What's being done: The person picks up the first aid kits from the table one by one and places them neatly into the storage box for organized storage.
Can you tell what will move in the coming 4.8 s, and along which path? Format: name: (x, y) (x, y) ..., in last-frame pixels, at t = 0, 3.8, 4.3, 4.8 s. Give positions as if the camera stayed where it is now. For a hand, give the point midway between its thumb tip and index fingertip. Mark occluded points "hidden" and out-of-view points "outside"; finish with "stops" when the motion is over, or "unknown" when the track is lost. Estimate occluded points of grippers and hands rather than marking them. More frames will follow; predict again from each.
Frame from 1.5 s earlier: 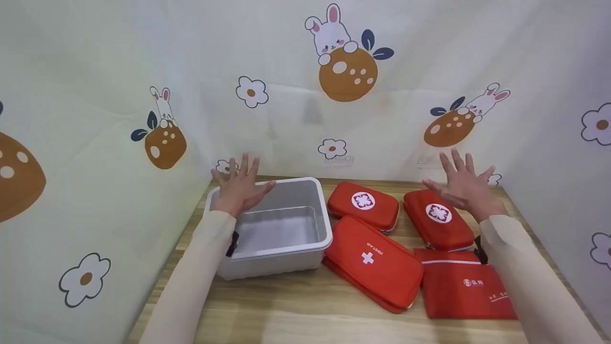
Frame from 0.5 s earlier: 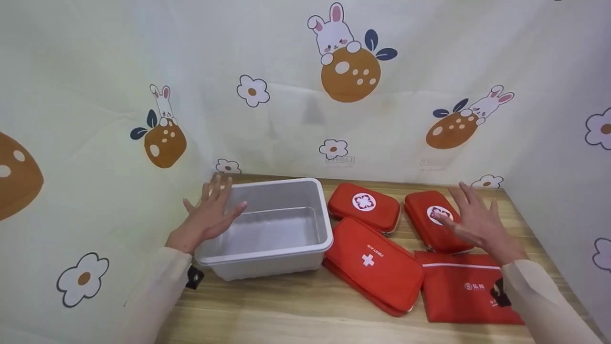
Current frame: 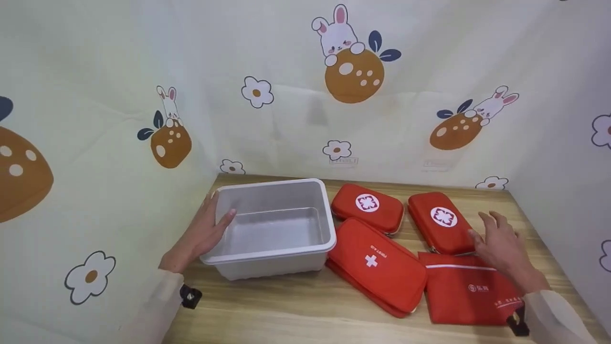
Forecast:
flat red pouch with white zipper: (472, 290) (455, 230) (427, 216) (398, 208)
left hand: (222, 202) (204, 212) (207, 208) (207, 207)
right hand: (471, 226) (488, 211) (462, 197) (434, 187)

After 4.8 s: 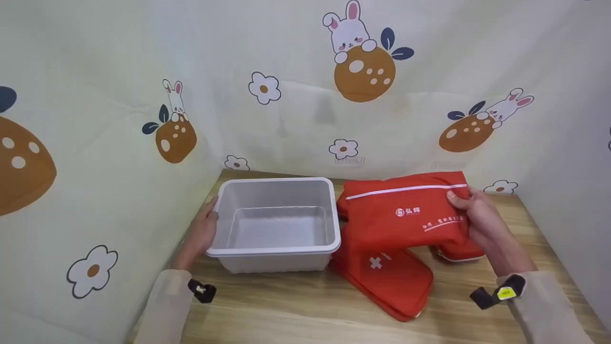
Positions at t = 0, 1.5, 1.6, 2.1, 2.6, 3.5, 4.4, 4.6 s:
flat red pouch with white zipper: (407, 211) (322, 201) (317, 202) (297, 207) (279, 213) (273, 224) (280, 233) (279, 237)
right hand: (443, 191) (350, 180) (344, 181) (318, 189) (296, 198) (288, 208) (308, 219) (303, 224)

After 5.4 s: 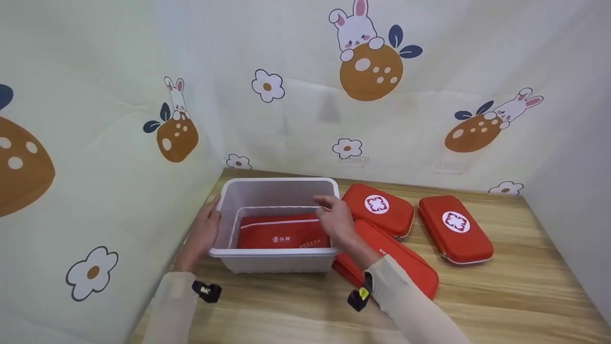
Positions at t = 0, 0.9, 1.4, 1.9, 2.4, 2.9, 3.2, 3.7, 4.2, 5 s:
red first aid bag with white cross: (390, 262) (390, 262) (390, 262) (390, 262) (390, 262) (390, 262) (390, 271) (396, 275) (399, 276) (402, 264)
right hand: (311, 206) (361, 217) (385, 233) (413, 258) (422, 273) (418, 287) (421, 282) (422, 283) (432, 280) (437, 269)

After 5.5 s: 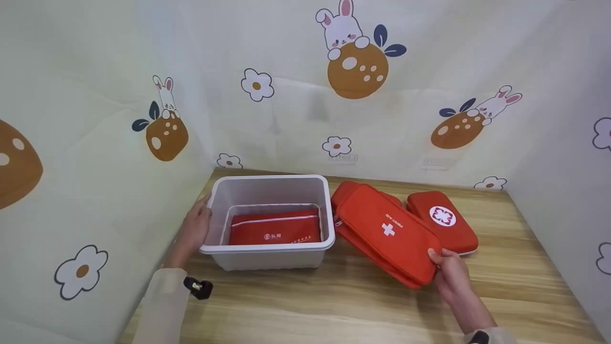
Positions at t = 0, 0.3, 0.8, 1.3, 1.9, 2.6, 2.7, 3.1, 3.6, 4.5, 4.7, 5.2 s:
red first aid bag with white cross: (389, 234) (390, 225) (371, 216) (349, 210) (327, 207) (304, 206) (301, 206) (286, 204) (272, 214) (266, 221) (267, 222) (270, 225)
right hand: (426, 251) (430, 242) (415, 231) (396, 219) (375, 209) (354, 201) (349, 199) (333, 195) (315, 199) (303, 204) (305, 206) (311, 207)

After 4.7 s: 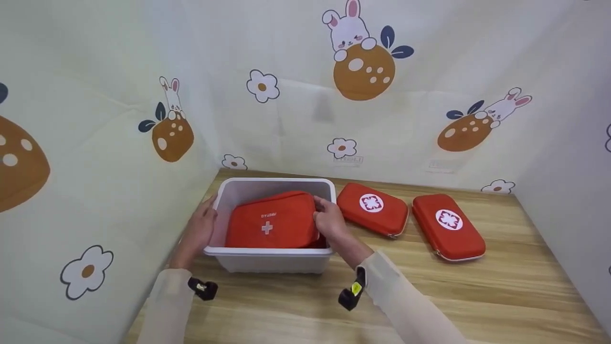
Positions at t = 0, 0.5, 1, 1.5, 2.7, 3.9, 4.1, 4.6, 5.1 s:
right hand: (310, 208) (315, 209) (325, 211) (363, 210) (393, 222) (386, 228) (387, 228) (388, 224) (392, 220)

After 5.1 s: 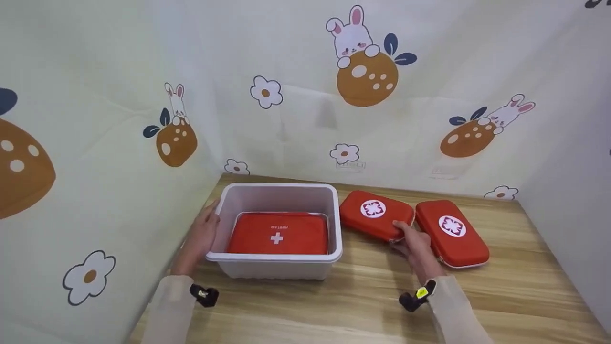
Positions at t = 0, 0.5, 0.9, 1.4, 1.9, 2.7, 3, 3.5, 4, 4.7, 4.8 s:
red hard case with round emblem: (376, 213) (380, 209) (383, 200) (379, 187) (356, 186) (321, 198) (311, 199) (288, 208) (275, 217) (274, 223) (275, 223)
right hand: (395, 226) (401, 222) (406, 213) (403, 202) (382, 200) (350, 209) (340, 212) (317, 221) (303, 221) stops

